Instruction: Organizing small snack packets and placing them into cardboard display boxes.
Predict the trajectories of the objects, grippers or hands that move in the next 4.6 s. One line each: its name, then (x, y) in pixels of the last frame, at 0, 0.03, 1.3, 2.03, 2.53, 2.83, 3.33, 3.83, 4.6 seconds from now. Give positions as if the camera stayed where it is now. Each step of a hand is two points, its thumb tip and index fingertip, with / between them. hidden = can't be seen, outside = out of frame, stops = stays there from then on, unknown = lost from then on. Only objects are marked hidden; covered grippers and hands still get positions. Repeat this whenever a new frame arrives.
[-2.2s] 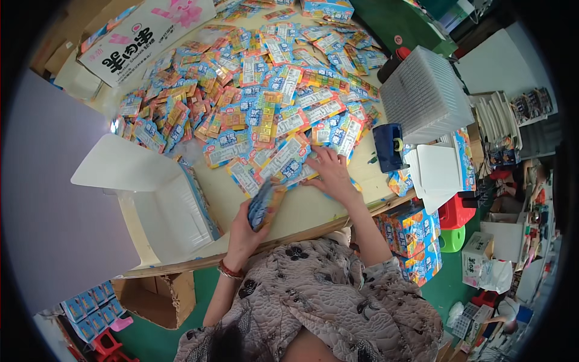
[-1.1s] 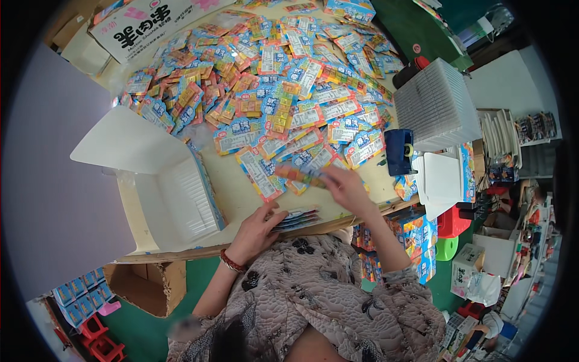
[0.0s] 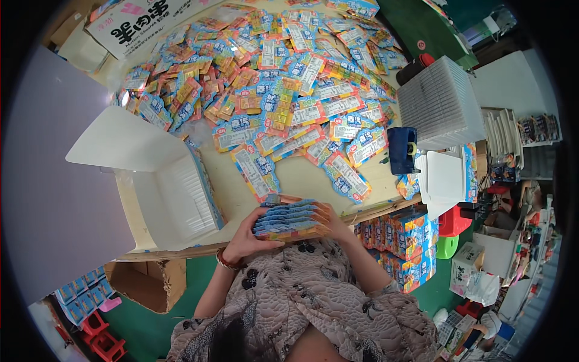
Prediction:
stack of colorful snack packets: (291, 221) (291, 222) (296, 203) (299, 207) (297, 211) (300, 202) (298, 207) (299, 207) (299, 200)
blue snack packet with white label: (346, 177) (346, 177) (346, 177) (306, 192) hidden hidden hidden hidden hidden
blue snack packet with white label: (366, 146) (366, 146) (366, 146) (366, 146) (369, 162) (308, 184) hidden hidden hidden
blue snack packet with white label: (349, 127) (349, 127) (349, 127) (349, 127) (349, 127) (349, 127) (353, 135) (341, 164) hidden
left hand: (281, 245)/(275, 213) (279, 247)/(275, 217) (280, 219)/(282, 182) (285, 222)/(283, 178) (281, 228)/(289, 194) (284, 225)/(282, 180) (283, 228)/(286, 186) (284, 228)/(286, 188) (293, 224)/(267, 169)
right hand: (320, 188)/(311, 173) (318, 190)/(307, 175) (324, 191)/(321, 179) (315, 191)/(311, 186) (368, 184)/(375, 169) (331, 186)/(323, 181) (355, 156)/(356, 140) (360, 151)/(360, 146) (335, 197)/(328, 172)

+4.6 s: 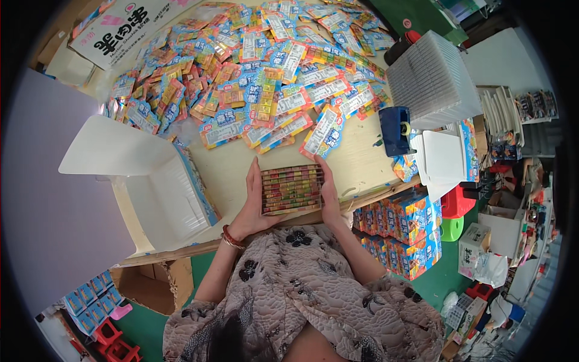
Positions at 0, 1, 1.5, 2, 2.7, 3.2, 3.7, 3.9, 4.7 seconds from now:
stack of colorful snack packets: (291, 189) (290, 189) (286, 189) (286, 187) (288, 187) (292, 187) (236, 218) (161, 205) (192, 202)
left hand: (289, 214)/(256, 160) (283, 213)/(247, 164) (280, 212)/(249, 163) (280, 212)/(248, 163) (281, 211)/(250, 164) (283, 210)/(255, 166) (222, 251)/(182, 208) (164, 242)/(119, 201) (191, 234)/(160, 196)
right hand: (328, 183)/(320, 158) (301, 211)/(317, 159) (320, 197)/(317, 155) (317, 181)/(314, 159) (320, 177)/(318, 159) (323, 177)/(319, 159) (269, 196)/(255, 158) (181, 198)/(169, 164) (218, 210)/(210, 199)

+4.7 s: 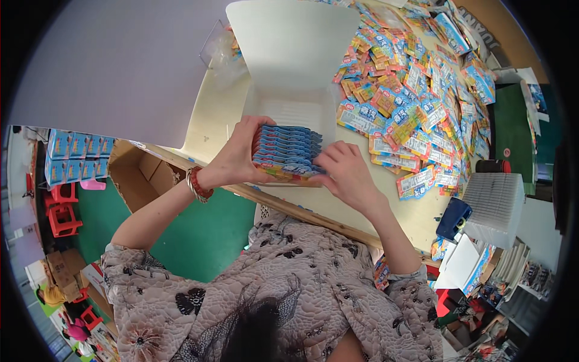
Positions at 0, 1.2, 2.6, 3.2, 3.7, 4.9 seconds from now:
stack of colorful snack packets: (287, 151) (294, 159) (317, 113) (303, 109) stops
open white cardboard display box: (289, 116) (289, 116) (311, 83) (295, 82) stops
left hand: (273, 178)/(272, 122) (272, 174)/(279, 127) (292, 140)/(319, 88) (378, 101)/(351, 78) (389, 134)/(370, 108) (376, 157)/(367, 142)
right hand: (315, 178)/(318, 164) (318, 176)/(323, 174) (373, 123)/(381, 111) (384, 138)/(394, 118) (410, 155)/(406, 139) (411, 177)/(418, 168)

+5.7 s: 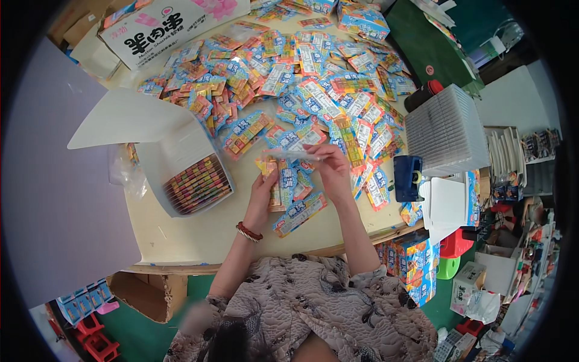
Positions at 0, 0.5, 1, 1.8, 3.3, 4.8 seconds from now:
stack of colorful snack packets: (279, 181) (281, 174) (275, 176) (282, 181) (296, 181) (286, 194)
left hand: (273, 169)/(278, 168) (272, 169)/(283, 167) (280, 172)/(279, 167) (289, 179)/(281, 169) (288, 193)/(274, 163) (279, 205)/(263, 185)
right hand: (314, 161)/(316, 151) (309, 174)/(313, 166) (292, 192)/(300, 182) (312, 163)/(315, 160) (303, 187)/(310, 157) (320, 180)/(311, 174)

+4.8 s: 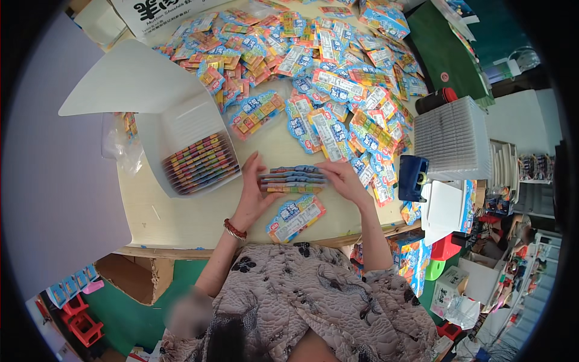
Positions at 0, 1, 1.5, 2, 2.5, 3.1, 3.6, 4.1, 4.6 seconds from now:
stack of colorful snack packets: (292, 180) (296, 195) (292, 193) (296, 188) (299, 178) (294, 200) (291, 210) (300, 215) (303, 217)
blue snack packet with white label: (296, 218) (296, 218) (296, 218) (296, 218) (324, 217) hidden hidden hidden hidden
blue snack packet with white label: (303, 124) (303, 124) (300, 115) (299, 175) hidden hidden hidden hidden hidden
left hand: (284, 190)/(270, 168) (281, 215)/(270, 184) (281, 207)/(271, 179) (289, 209)/(276, 174) (291, 199)/(276, 168) (282, 231)/(267, 188) (278, 227)/(275, 194) (289, 224)/(286, 189) (286, 231)/(294, 199)
right hand: (329, 169)/(320, 162) (332, 175)/(323, 164) (313, 136)/(314, 116) (309, 177)/(304, 172) (334, 226)/(331, 214) (304, 175)/(300, 162) (343, 190)/(368, 170) (333, 205)/(329, 198) (341, 189)/(347, 163)

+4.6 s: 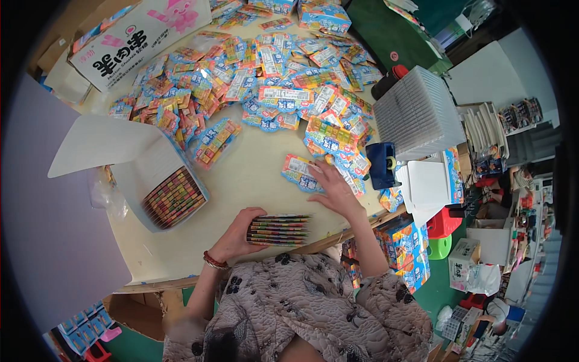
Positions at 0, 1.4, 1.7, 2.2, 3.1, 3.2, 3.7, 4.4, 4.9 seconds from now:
stack of colorful snack packets: (279, 230) (254, 225) (253, 224) (254, 230) (259, 231) (260, 233) (258, 231) (261, 228) (230, 237)
blue and yellow snack packet: (331, 138) (309, 166) (303, 166) (277, 187) hidden hidden hidden hidden hidden
left hand: (267, 246)/(265, 214) (250, 250)/(231, 212) (249, 250)/(231, 213) (249, 250)/(234, 215) (254, 253)/(219, 210) (255, 254)/(221, 211) (255, 254)/(217, 209) (256, 251)/(224, 210) (231, 265)/(190, 235)
right hand: (312, 195)/(311, 169) (303, 161)/(301, 132) (293, 158)/(297, 141) (306, 165)/(300, 163) (297, 222)/(282, 199) (302, 217)/(281, 201) (289, 225)/(280, 201) (288, 215)/(282, 202) (263, 211)/(246, 185)

